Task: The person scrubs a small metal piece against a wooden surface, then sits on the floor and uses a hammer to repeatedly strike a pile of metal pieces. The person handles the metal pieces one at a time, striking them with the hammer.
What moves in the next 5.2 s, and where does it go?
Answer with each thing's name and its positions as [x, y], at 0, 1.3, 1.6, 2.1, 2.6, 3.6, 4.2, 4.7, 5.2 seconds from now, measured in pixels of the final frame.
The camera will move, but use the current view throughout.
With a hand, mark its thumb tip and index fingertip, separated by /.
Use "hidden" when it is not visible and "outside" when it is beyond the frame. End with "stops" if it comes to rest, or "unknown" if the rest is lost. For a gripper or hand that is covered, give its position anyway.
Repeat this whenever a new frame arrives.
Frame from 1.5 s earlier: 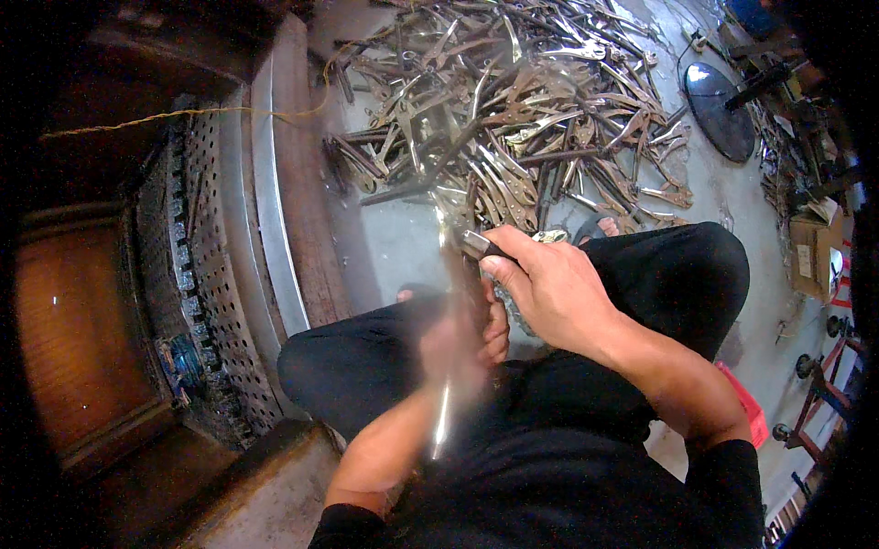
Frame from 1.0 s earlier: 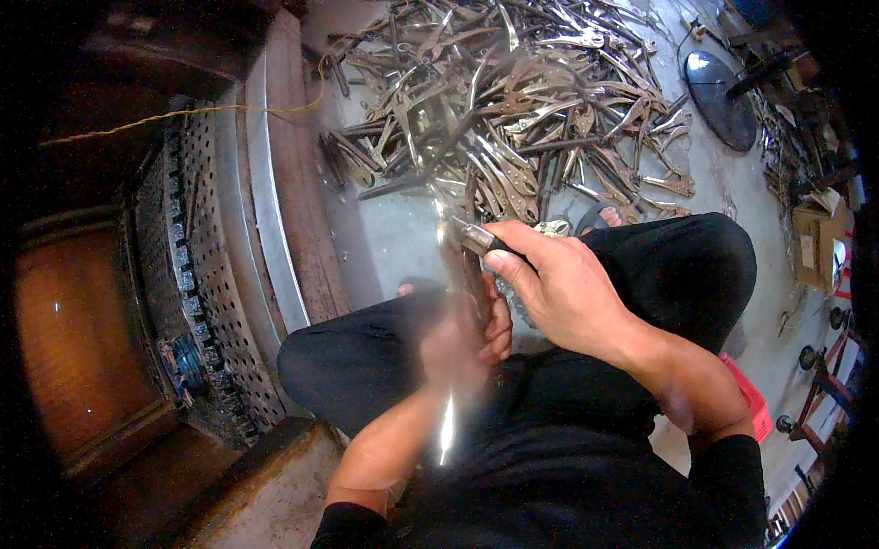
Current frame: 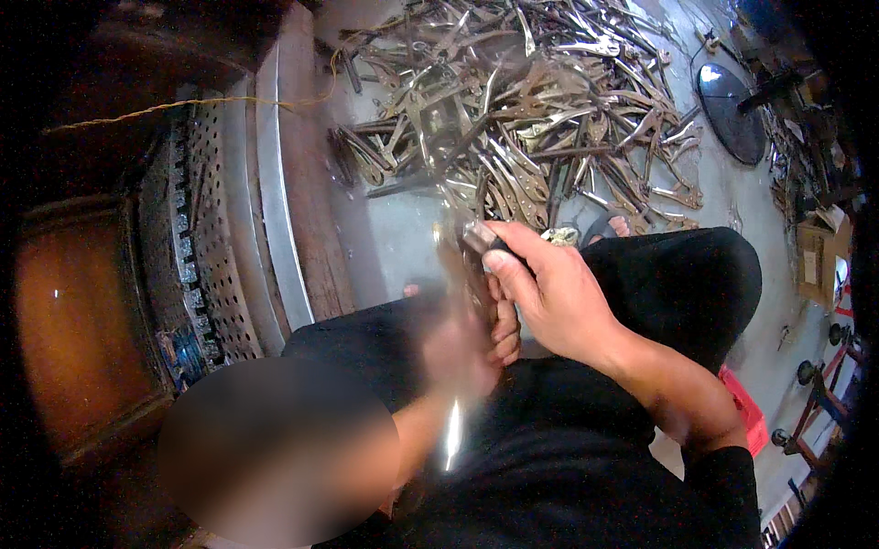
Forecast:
black-handled utility knife: [497, 248] [499, 255] [501, 256] [508, 262] [530, 251] [550, 289] [545, 281] [580, 243] [538, 263]
metal locking pliers: [467, 291] [473, 306] [471, 301] [476, 309] [482, 304] [481, 298] [479, 301] [468, 282] [472, 285]
left hand: [447, 285]/[494, 297] [454, 291]/[498, 301] [455, 285]/[500, 304] [488, 300]/[504, 290] [489, 319]/[502, 295] [491, 364]/[473, 287] [511, 367]/[478, 288] [491, 308]/[471, 273] [504, 290]/[502, 256]
right hand: [499, 259]/[487, 233] [494, 261]/[483, 232] [498, 263]/[487, 222] [502, 269]/[491, 229] [533, 235]/[503, 227] [551, 288]/[504, 251] [537, 272]/[499, 245] [581, 207]/[541, 214] [537, 242]/[509, 256]

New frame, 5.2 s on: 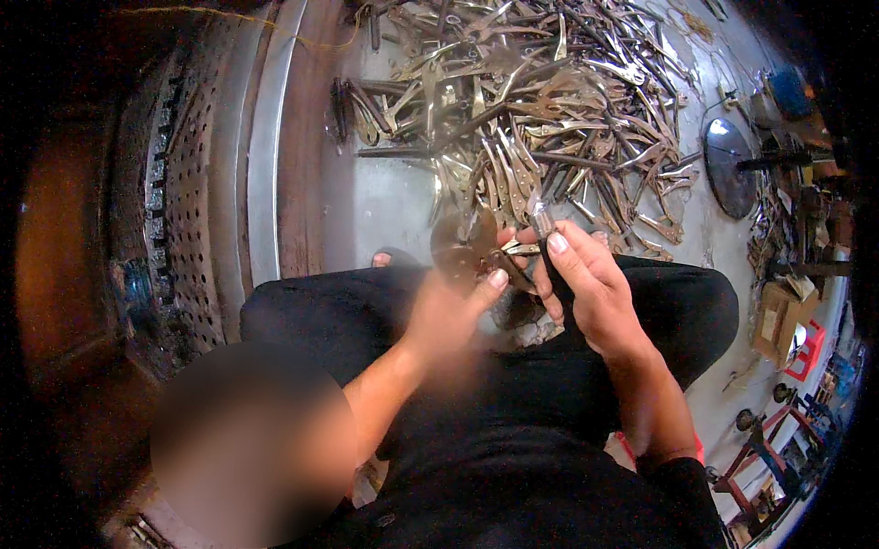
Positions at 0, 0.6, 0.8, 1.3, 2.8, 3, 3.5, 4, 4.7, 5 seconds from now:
black-handled utility knife: [551, 255] [528, 265] [519, 278] [514, 287] [541, 229] [537, 229] [561, 242] [741, 237] [723, 296] [580, 332]
metal locking pliers: [470, 264] [468, 272] [482, 276] [484, 282] hidden hidden hidden hidden hidden hidden
left hand: [503, 276]/[504, 242] [499, 302]/[501, 256] [510, 302]/[494, 260] [499, 311]/[489, 246] [133, 212]/[137, 225] [132, 167]/[122, 180] [418, 174]/[417, 170] [418, 213]/[408, 208] [435, 217]/[420, 208] [443, 219]/[425, 203]
right hand: [557, 235]/[521, 242] [527, 262]/[504, 253] [515, 278]/[500, 246] [509, 290]/[495, 252] [547, 207]/[540, 218] [539, 208]/[531, 218] [563, 219]/[550, 224] [755, 230]/[735, 206] [737, 290]/[712, 268] [588, 323]/[560, 305]

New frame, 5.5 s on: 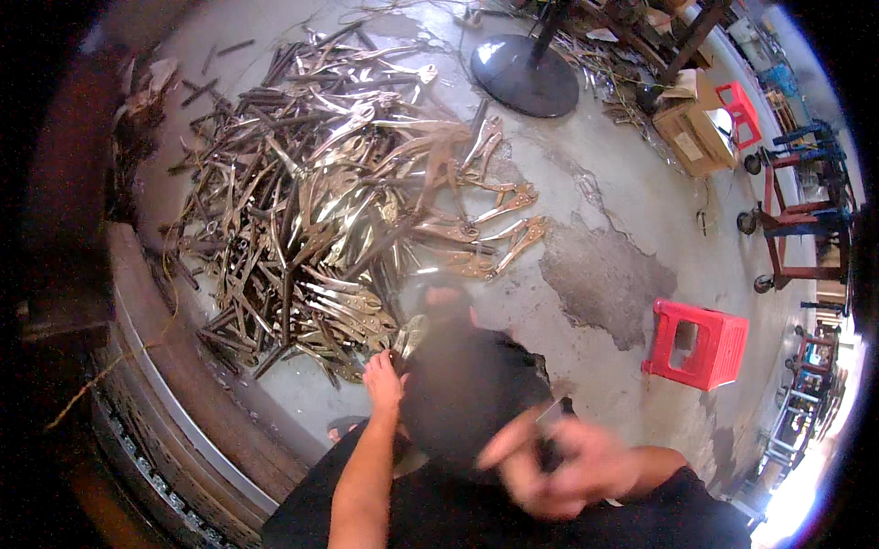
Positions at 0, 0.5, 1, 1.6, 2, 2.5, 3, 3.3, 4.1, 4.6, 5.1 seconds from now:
black-handled utility knife: [547, 442] [535, 276] [509, 230] [406, 260] [380, 413] [292, 430] [303, 409] [307, 410] [314, 410] [309, 393] [304, 407]
rusty metal locking pliers: [519, 242] [519, 242] [533, 239] [295, 253] [214, 483] [218, 503] [248, 486] [258, 485] [270, 486] [269, 466] [282, 461]
left hand: [406, 377]/[387, 353] [398, 378]/[380, 363] [393, 351]/[377, 334] [274, 273]/[324, 218] [214, 468]/[236, 395] [216, 464]/[248, 448] [245, 471]/[301, 430] [275, 489]/[323, 427] [316, 498]/[299, 399] [318, 465]/[302, 390] [329, 476]/[301, 382]
right hand: [552, 481]/[487, 459] [520, 259]/[526, 268] [506, 215]/[511, 220] [357, 292]/[356, 274] [361, 410]/[343, 398] [277, 421]/[270, 418] [299, 418]/[300, 411] [312, 426]/[298, 402] [312, 419]/[317, 414] [315, 409]/[325, 407] [309, 413]/[312, 414]

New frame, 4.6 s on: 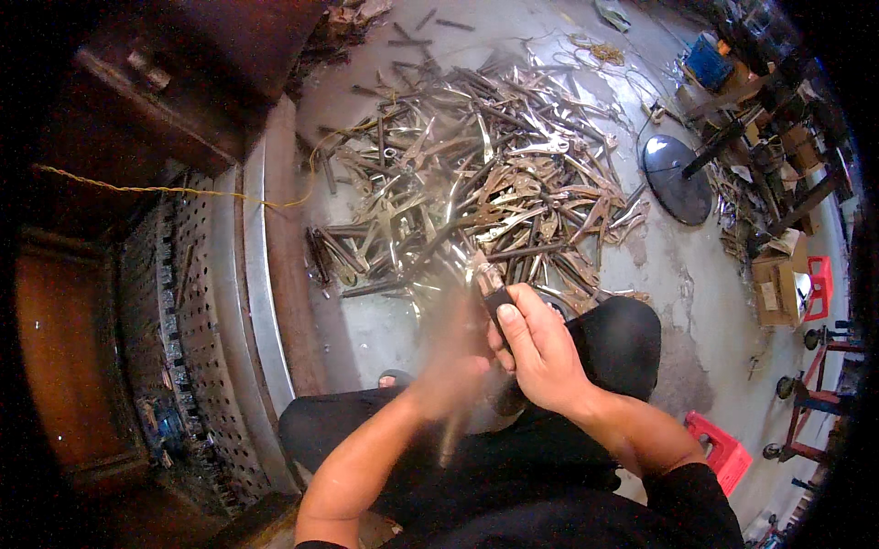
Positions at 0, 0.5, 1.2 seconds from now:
black-handled utility knife: [499, 305] [498, 310] [534, 307]
rusty metal locking pliers: [460, 336] [455, 343] [453, 309]
left hand: [500, 355]/[496, 299] [488, 375]/[478, 298] [476, 327]/[461, 323]
right hand: [499, 318]/[499, 323] [505, 315]/[494, 321] [542, 282]/[515, 278]

